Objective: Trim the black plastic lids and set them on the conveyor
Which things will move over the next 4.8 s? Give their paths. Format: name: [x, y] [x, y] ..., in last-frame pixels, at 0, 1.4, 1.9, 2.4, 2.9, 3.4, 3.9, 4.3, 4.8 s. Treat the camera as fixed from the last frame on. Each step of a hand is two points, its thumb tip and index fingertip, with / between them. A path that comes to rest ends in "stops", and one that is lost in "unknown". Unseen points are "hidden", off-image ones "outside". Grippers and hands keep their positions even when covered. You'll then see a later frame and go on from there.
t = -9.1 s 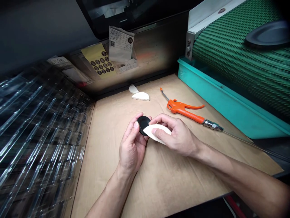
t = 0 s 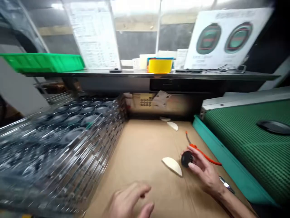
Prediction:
black oval plastic lid: [187, 159] [160, 149] [154, 147] [161, 152] stops
white half-moon pad: [172, 165] [172, 165] [166, 163] [173, 157] [171, 162] [172, 159] stops
left hand: [154, 196]/[156, 180] [159, 146]/[160, 144] [152, 141]/[156, 140] [158, 145]/[163, 143] [158, 146]/[164, 146] stops
right hand: [190, 163]/[188, 148] [171, 157]/[171, 145] [165, 163]/[168, 162] [174, 156]/[171, 151] [171, 160]/[168, 154] stops

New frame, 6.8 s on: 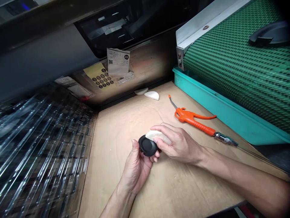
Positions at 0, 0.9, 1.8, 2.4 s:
black oval plastic lid: [148, 145] [144, 144] [143, 143] [134, 137]
white half-moon pad: [158, 137] [158, 148] [158, 147] [161, 145]
left hand: [136, 137]/[155, 141] [132, 137]/[147, 134] [132, 137]/[145, 133] [126, 136]/[132, 128]
right hand: [157, 138]/[151, 131] [158, 148]/[149, 140] [157, 147]/[149, 141] [158, 140]/[155, 136]

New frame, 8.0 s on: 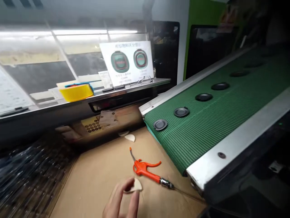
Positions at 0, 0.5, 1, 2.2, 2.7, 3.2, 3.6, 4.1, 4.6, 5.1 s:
black oval plastic lid: [160, 125] [158, 125] [108, 163] [112, 179] [111, 180] [113, 181] [110, 177] [108, 179] [106, 178] [111, 183]
white half-moon pad: [134, 185] [134, 185] [134, 185] [123, 176] [127, 170] [127, 172] [124, 179] [123, 173] [122, 180] [122, 177]
left hand: [140, 174]/[136, 165] [163, 124]/[156, 120] [102, 159]/[116, 152] [106, 174]/[118, 170] [105, 174]/[117, 171] [114, 185]/[115, 170] [106, 179]/[111, 168] [102, 176]/[113, 171] [100, 175]/[112, 169] [107, 177]/[115, 180]

